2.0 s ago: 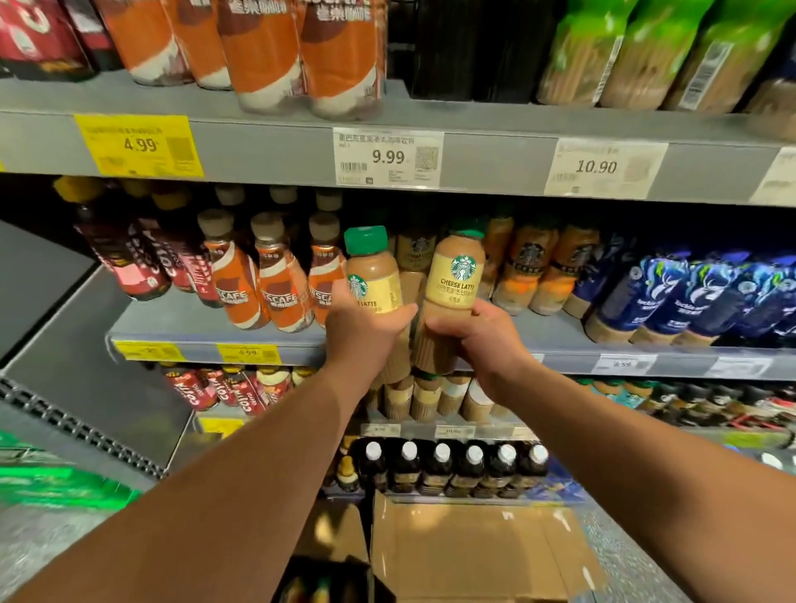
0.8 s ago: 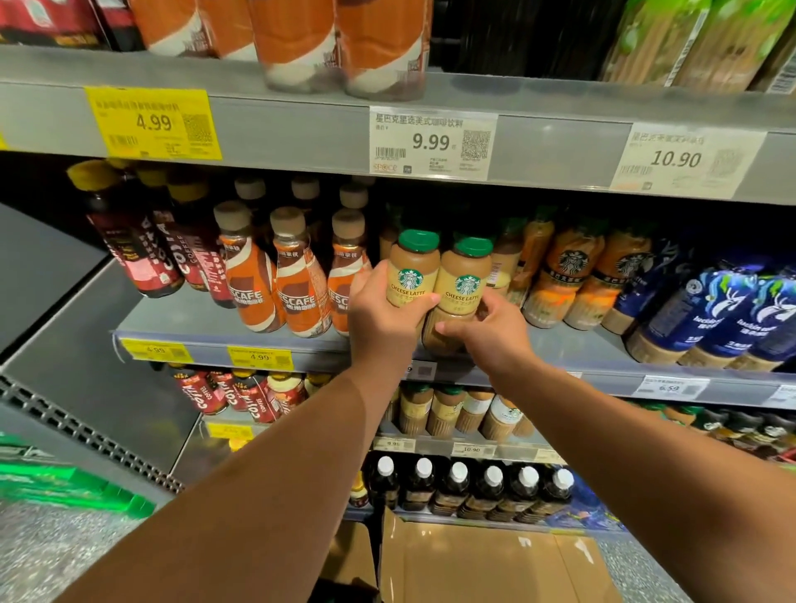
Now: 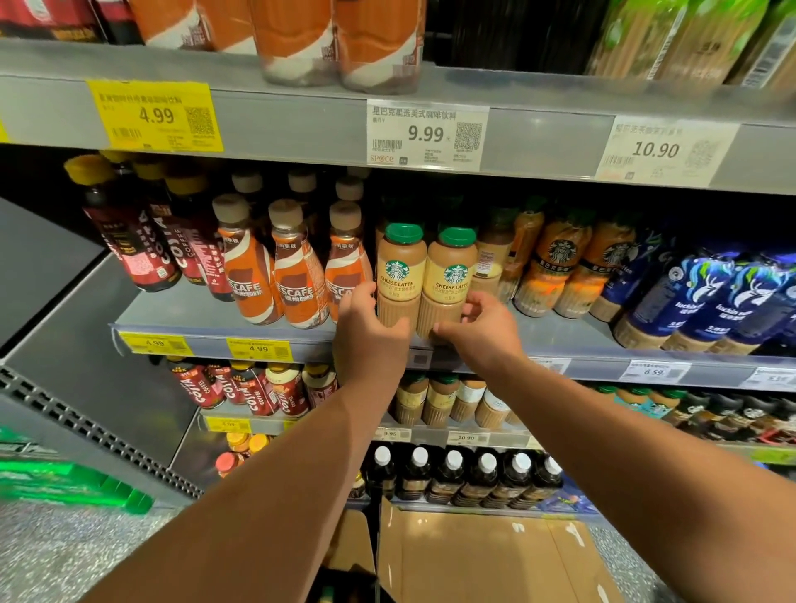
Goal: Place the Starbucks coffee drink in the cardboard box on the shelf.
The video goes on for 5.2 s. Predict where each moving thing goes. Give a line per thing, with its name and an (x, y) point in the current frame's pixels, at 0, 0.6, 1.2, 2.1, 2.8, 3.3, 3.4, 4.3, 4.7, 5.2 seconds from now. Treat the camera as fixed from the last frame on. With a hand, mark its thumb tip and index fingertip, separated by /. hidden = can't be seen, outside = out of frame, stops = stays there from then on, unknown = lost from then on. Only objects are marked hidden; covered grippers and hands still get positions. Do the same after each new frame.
orange Starbucks bottle with green cap: hidden hidden outside outside outside outside outside (358, 600) stops
left hand: (403, 311)/(381, 284) (404, 395)/(401, 359) outside/(306, 570) outside outside outside outside outside outside outside
right hand: (433, 331)/(452, 303) (455, 406)/(466, 386) outside outside outside outside outside outside outside outside

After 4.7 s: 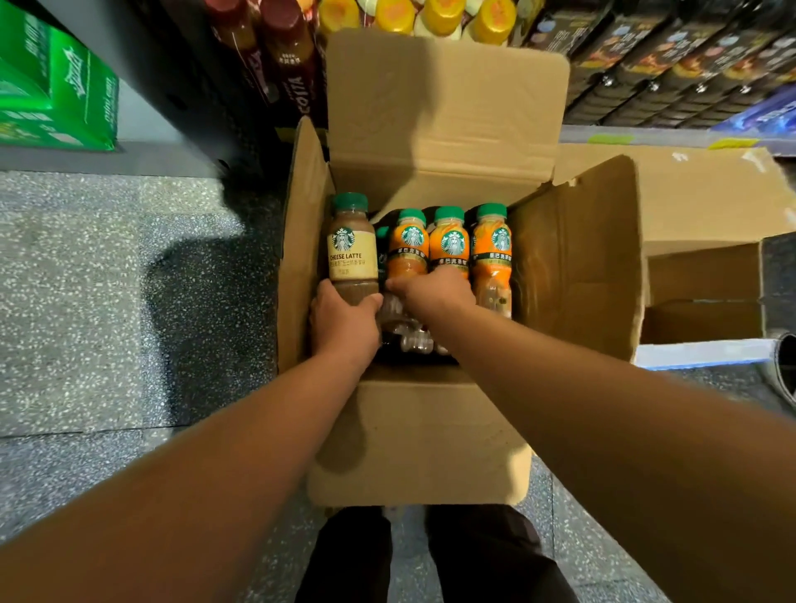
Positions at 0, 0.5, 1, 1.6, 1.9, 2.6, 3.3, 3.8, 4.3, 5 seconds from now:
Starbucks cheese latte bottle with cream label: (353, 257) (443, 145) hidden hidden hidden hidden hidden hidden hidden hidden
orange Starbucks bottle with green cap: (405, 265) (487, 223) hidden hidden hidden hidden hidden hidden hidden hidden
left hand: (375, 287)/(335, 277) (455, 204)/(424, 189) unknown
right hand: (383, 276)/(414, 284) (479, 265)/(472, 257) unknown

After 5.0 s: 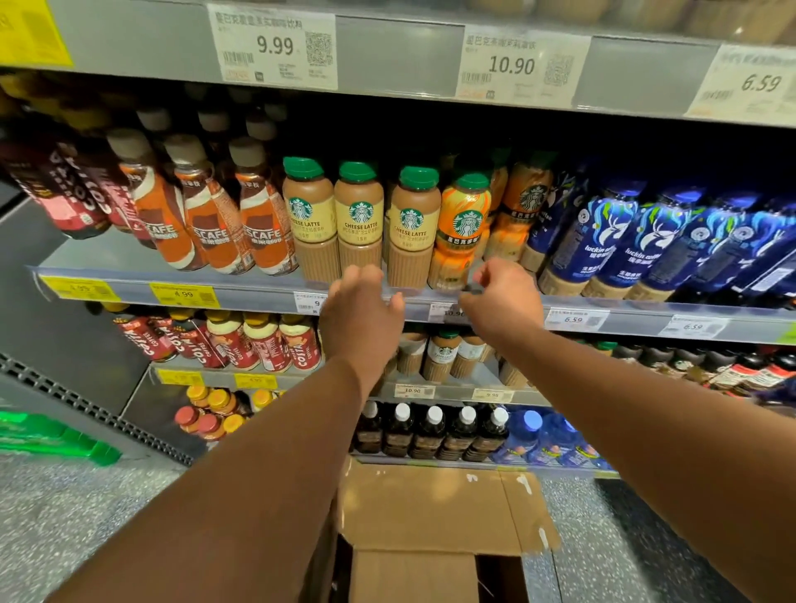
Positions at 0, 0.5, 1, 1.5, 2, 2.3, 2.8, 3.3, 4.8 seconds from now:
orange Starbucks bottle with green cap: (263, 578) (263, 578) (263, 578) (263, 578) (263, 578) (273, 569) (269, 576) (238, 538) (383, 339)
orange Starbucks bottle with green cap: (293, 582) (293, 582) (293, 582) (293, 582) (293, 582) (308, 565) (295, 577) (274, 539) (443, 350)
left hand: (395, 288)/(381, 277) (300, 404)/(291, 391) (221, 537)/(224, 526) (224, 579)/(228, 567) (247, 591)/(243, 572) (264, 595)/(255, 585) (265, 599)/(263, 594) (230, 579)/(231, 568) (373, 398)/(379, 353)
right hand: (474, 298)/(474, 289) (366, 411)/(375, 409) (269, 535)/(286, 538) (245, 592)/(261, 589) outside/(297, 588) (284, 597)/(311, 595) outside (247, 592)/(268, 572) (407, 394)/(426, 368)

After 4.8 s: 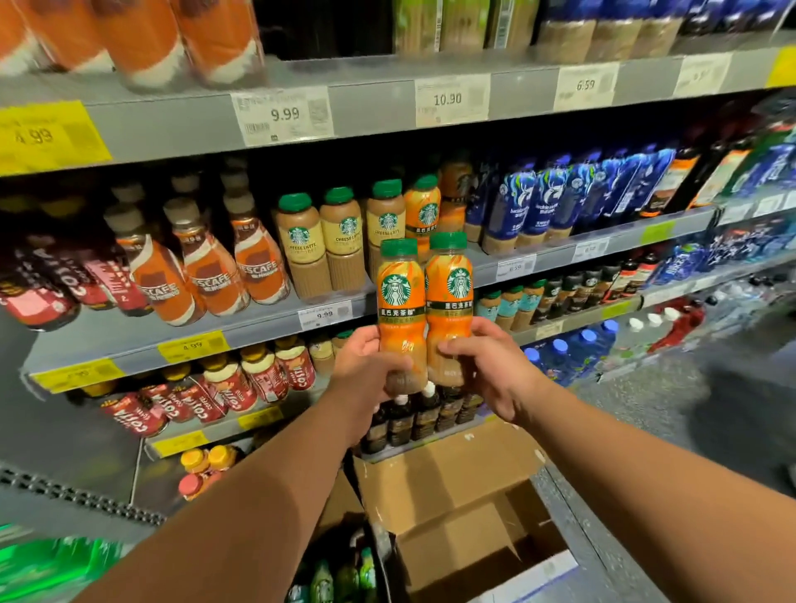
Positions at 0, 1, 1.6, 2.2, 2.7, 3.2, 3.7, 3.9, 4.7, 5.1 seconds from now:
orange Starbucks bottle with green cap: (402, 316) (426, 249) (428, 255) (462, 228) (506, 213) (481, 212) (486, 206) (486, 200) (483, 211) (483, 211)
orange Starbucks bottle with green cap: (449, 308) (464, 204) (449, 220) stops
left hand: (414, 359)/(402, 328) (447, 271)/(421, 258) (451, 275)/(424, 264) (477, 259)/(462, 243) (482, 259)/(466, 235) (449, 266)/(443, 248) (471, 251)/(465, 200) (482, 257)/(474, 210) (483, 224)/(477, 225) (466, 247)/(462, 249)
right hand: (435, 348)/(441, 326) (455, 236)/(454, 217) (439, 252)/(449, 233) (471, 286)/(465, 256) (489, 260)/(494, 239) (472, 251)/(481, 228) (469, 249)/(479, 230) (482, 243)/(496, 228) (497, 249)/(480, 230) (498, 250)/(487, 244)

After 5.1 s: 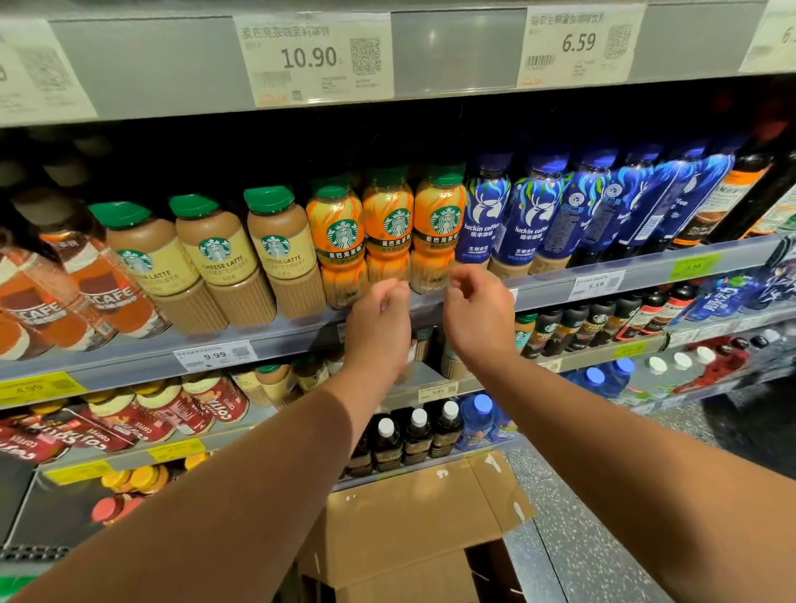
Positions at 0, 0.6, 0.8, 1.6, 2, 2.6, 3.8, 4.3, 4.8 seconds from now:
left hand: (403, 281)/(406, 280) (273, 474)/(279, 449) (235, 531)/(236, 511) outside outside outside outside outside outside
right hand: (455, 286)/(445, 274) (331, 452)/(350, 436) (295, 512)/(310, 499) outside outside outside outside outside outside

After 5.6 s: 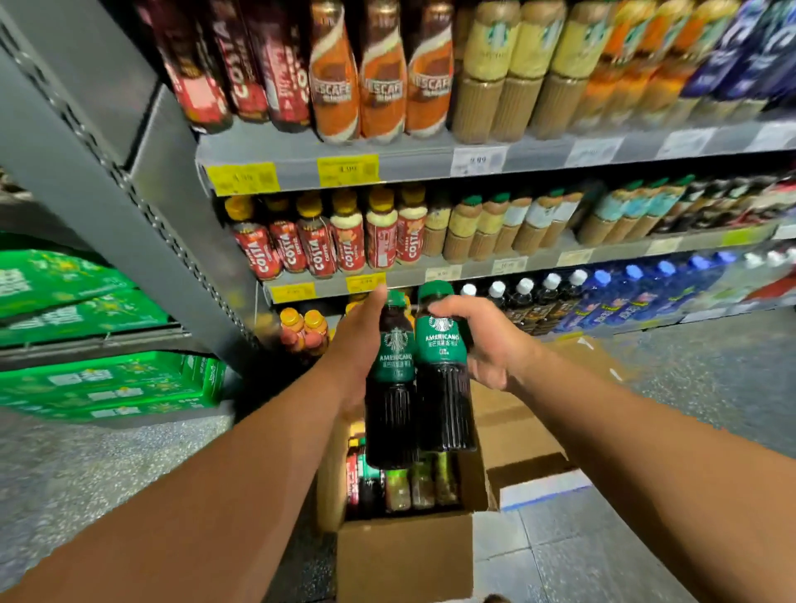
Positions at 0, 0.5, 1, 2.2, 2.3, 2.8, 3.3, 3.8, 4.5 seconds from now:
dark Starbucks Americano bottle with green label: (393, 379) (507, 249) (703, 111) hidden hidden outside outside outside outside
dark Starbucks Americano bottle with green label: (443, 368) (585, 241) outside outside outside outside outside outside outside
left hand: (390, 274)/(406, 300) (478, 120)/(500, 165) outside/(613, 49) unknown
right hand: (429, 314)/(416, 318) (532, 177)/(502, 186) (698, 25)/(638, 46) outside outside outside outside outside outside

